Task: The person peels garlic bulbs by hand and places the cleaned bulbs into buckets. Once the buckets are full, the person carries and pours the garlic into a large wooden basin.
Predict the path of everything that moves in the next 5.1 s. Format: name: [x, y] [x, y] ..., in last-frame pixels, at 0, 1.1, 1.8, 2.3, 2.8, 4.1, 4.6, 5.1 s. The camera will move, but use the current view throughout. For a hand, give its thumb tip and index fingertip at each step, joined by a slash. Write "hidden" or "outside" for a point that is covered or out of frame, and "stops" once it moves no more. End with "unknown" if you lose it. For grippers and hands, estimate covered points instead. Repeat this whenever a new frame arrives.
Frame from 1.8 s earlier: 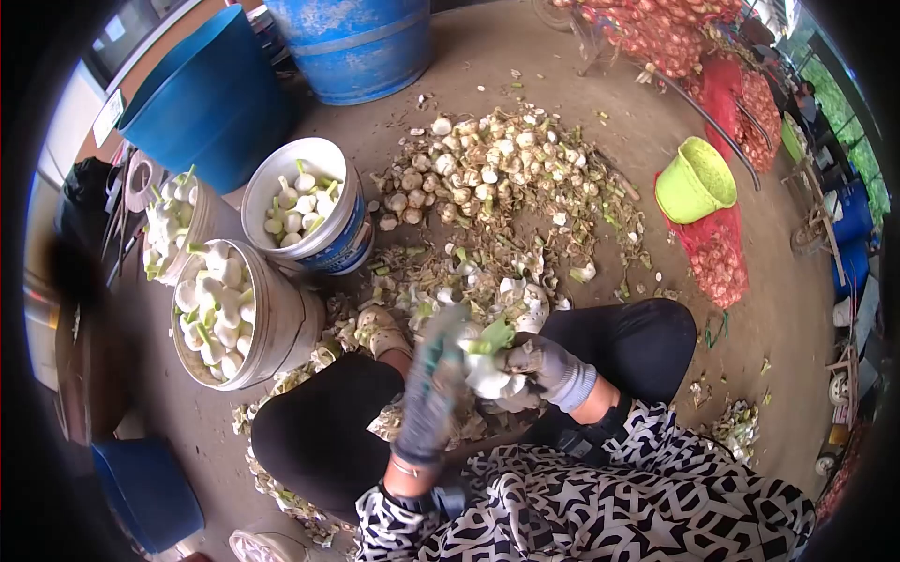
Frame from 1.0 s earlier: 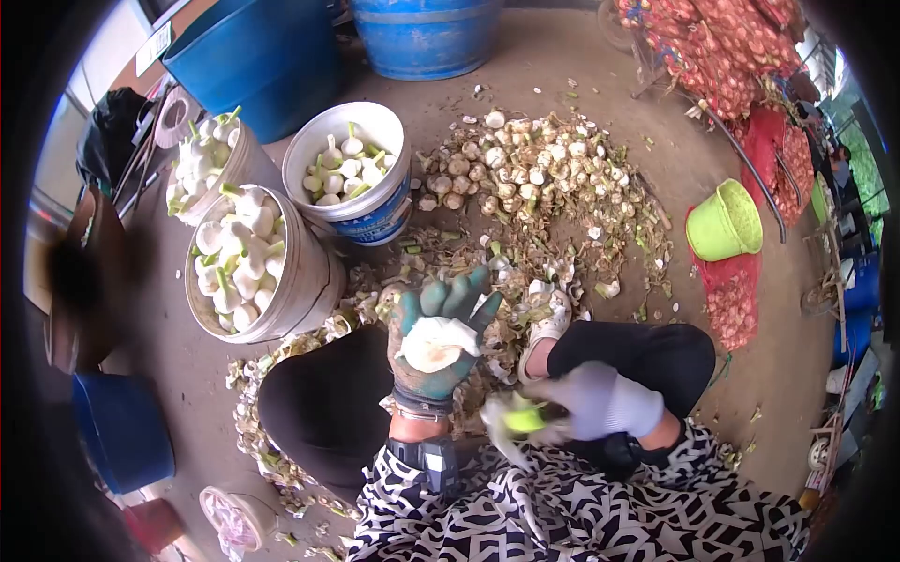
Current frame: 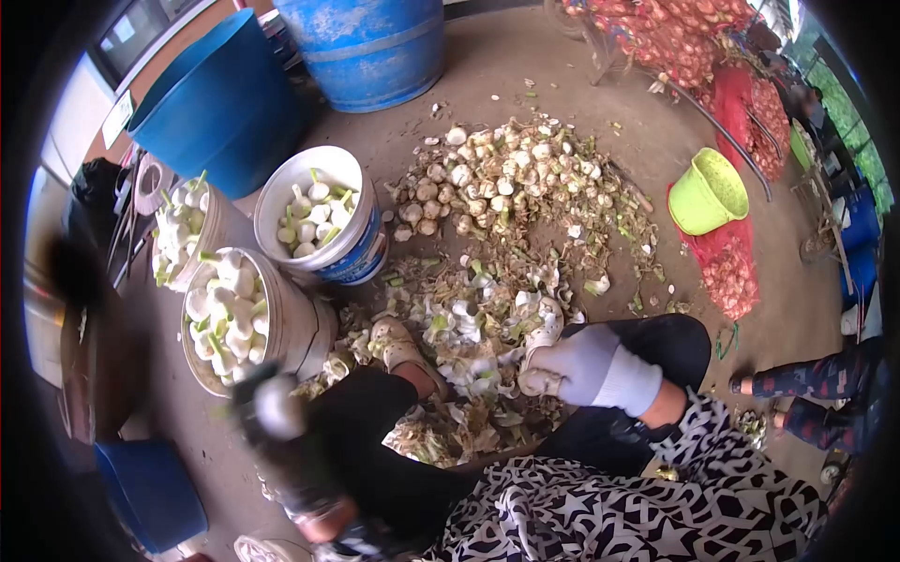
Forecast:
garlic bulb with green stem: hidden [494, 212] [374, 273] [369, 293] [379, 293] [381, 286] [378, 298] [378, 281]
left hand: [275, 396]/[261, 372] [370, 326]/[367, 312] [403, 298]/[378, 261] [388, 297]/[389, 285] [376, 280]/[393, 283] [372, 268]/[391, 271] [366, 276]/[385, 279] [363, 258]/[380, 257]
right hand: [535, 377]/[532, 369] [500, 219]/[512, 215] [399, 273]/[405, 274] [410, 293]/[404, 293] [437, 298]/[432, 301] [398, 293]/[403, 309] [407, 296]/[409, 310] [403, 289]/[414, 292]

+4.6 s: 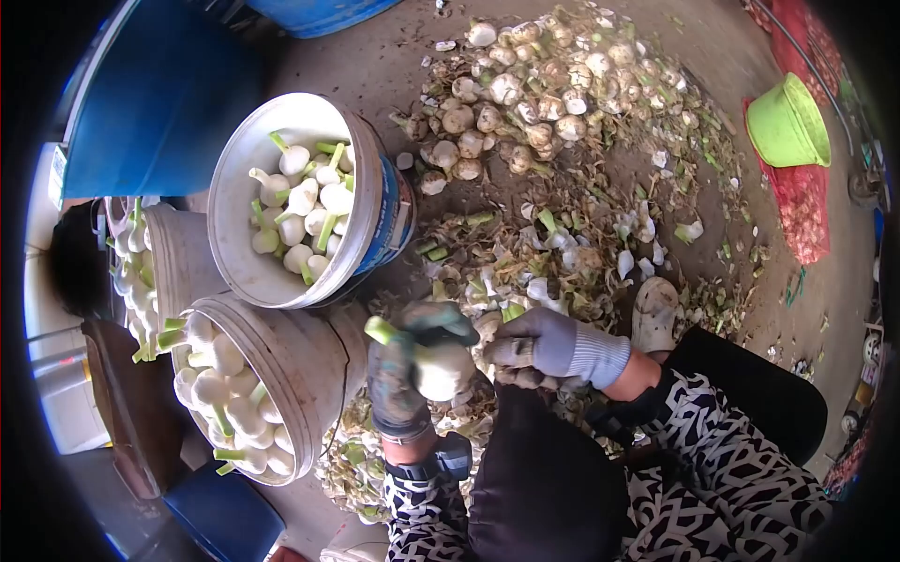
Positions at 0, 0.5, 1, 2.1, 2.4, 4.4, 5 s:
garlic bulb with green stem: [439, 368] [434, 352] [442, 364] [445, 356] [442, 362] [243, 376] [243, 376]
garlic bulb with green stem: [520, 160] [520, 160] [520, 160] [520, 160] [520, 160] [520, 160] [505, 176]
left hand: [409, 341]/[438, 316] [396, 327]/[424, 292] [411, 343]/[440, 302] [394, 342]/[445, 314] [388, 359]/[441, 314] [494, 300]/[487, 279] [457, 287]/[438, 261]
right hand: [488, 356]/[492, 371] [478, 344]/[494, 339] [461, 373]/[478, 356] [477, 357]/[477, 329] [484, 336]/[485, 322] [472, 310]/[458, 285] [501, 186]/[508, 171]

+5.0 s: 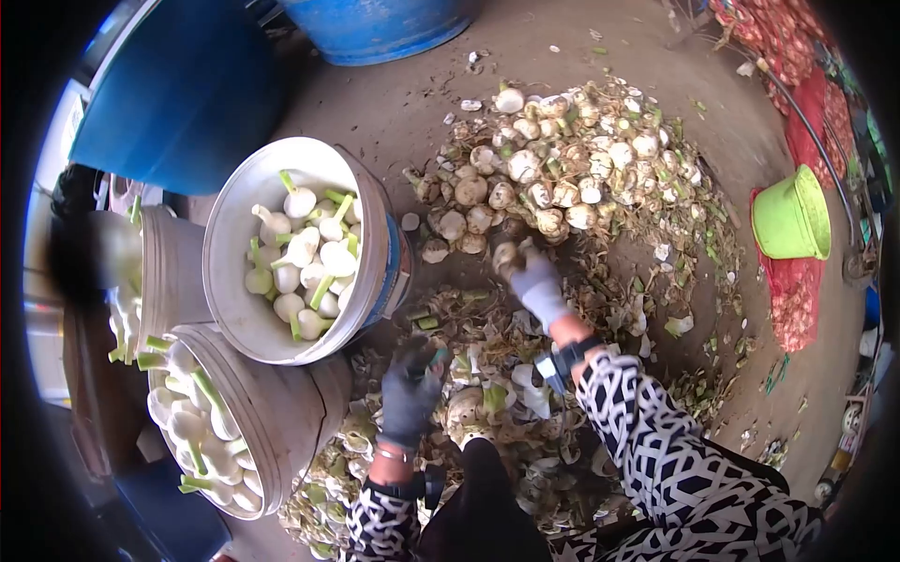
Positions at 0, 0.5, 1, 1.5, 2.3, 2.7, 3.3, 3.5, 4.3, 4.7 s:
garlic bulb with green stem: [509, 259] [466, 340] [435, 362] [427, 544] [551, 183] [599, 127] [811, 161] hidden hidden hidden
left hand: [445, 370]/[431, 340] [471, 378]/[447, 321] [440, 381]/[417, 331] [458, 536]/[384, 414] [498, 211]/[479, 189] [546, 143]/[581, 152] [719, 199]/[676, 264] unknown
right hand: [503, 268]/[513, 254] [485, 371]/[478, 356] [484, 384]/[480, 368] [494, 450]/[477, 434] [559, 195]/[535, 197] [674, 224]/[641, 229] [800, 387]/[765, 320] unknown

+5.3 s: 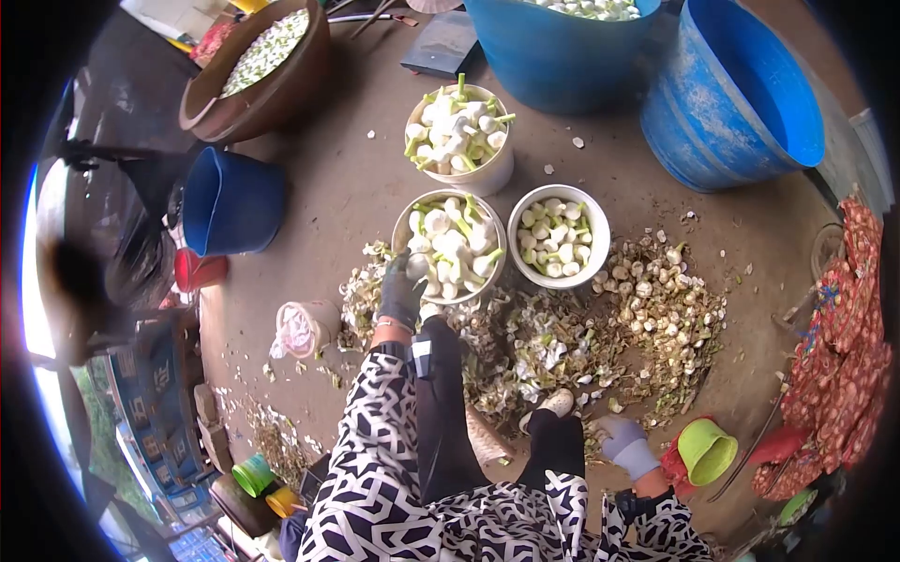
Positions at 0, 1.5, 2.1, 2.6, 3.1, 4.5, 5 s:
dirty white plastic bucket: [449, 250] [425, 254] [261, 92] [240, 23] [230, 10] [231, 15] outside
left hand: [406, 256]/[408, 251] [390, 224]/[390, 226] [244, 92]/[251, 96] [228, 37]/[246, 39] [219, 28]/[219, 28] [226, 33]/[231, 37] [243, 6]/[248, 2]
right hand: [598, 433]/[596, 425] [497, 280]/[488, 280] [318, 74]/[321, 84] outside/[270, 6] [248, 2]/[250, 12] outside [367, 60]/[376, 65]

